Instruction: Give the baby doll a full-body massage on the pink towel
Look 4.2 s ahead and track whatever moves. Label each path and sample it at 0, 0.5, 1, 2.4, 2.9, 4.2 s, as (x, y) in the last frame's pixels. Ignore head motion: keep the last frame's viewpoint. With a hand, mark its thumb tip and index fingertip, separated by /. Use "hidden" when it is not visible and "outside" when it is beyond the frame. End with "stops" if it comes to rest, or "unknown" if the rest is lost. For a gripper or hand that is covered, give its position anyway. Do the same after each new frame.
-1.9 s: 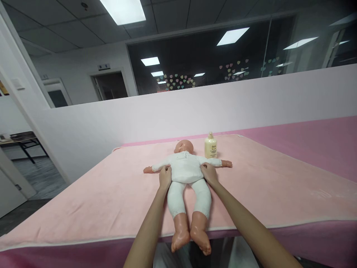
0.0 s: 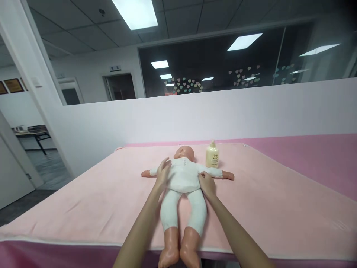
left hand: (173, 163)/(171, 156) (171, 173)/(171, 166) (173, 172)/(175, 166) (173, 173)/(174, 167) stops

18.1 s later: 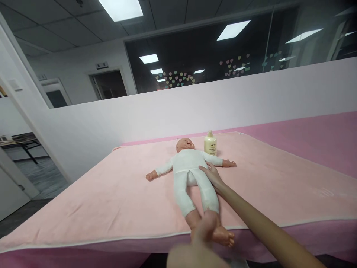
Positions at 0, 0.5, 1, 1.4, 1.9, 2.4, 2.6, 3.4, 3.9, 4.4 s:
right hand: (200, 166)/(202, 161) (200, 166)/(201, 160) (210, 154)/(210, 150) (214, 124)/(212, 124) (206, 123)/(203, 123) (186, 137)/(185, 139) (187, 138)/(186, 138) (185, 141)/(185, 138) stops

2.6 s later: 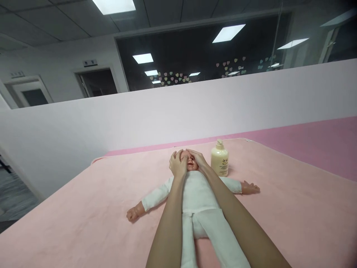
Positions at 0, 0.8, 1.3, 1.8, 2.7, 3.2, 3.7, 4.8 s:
left hand: (185, 155)/(183, 150) (182, 156)/(179, 150) (181, 156)/(179, 151) (179, 156)/(179, 151) (185, 167)/(175, 156) (182, 165)/(175, 155) (184, 166)/(175, 155) (177, 162)/(175, 156)
right hand: (188, 151)/(186, 150) (186, 155)/(185, 150) (186, 155)/(185, 151) (186, 155)/(185, 151) (188, 163)/(189, 153) (188, 166)/(189, 154) (189, 167)/(189, 155) (192, 162)/(190, 156)

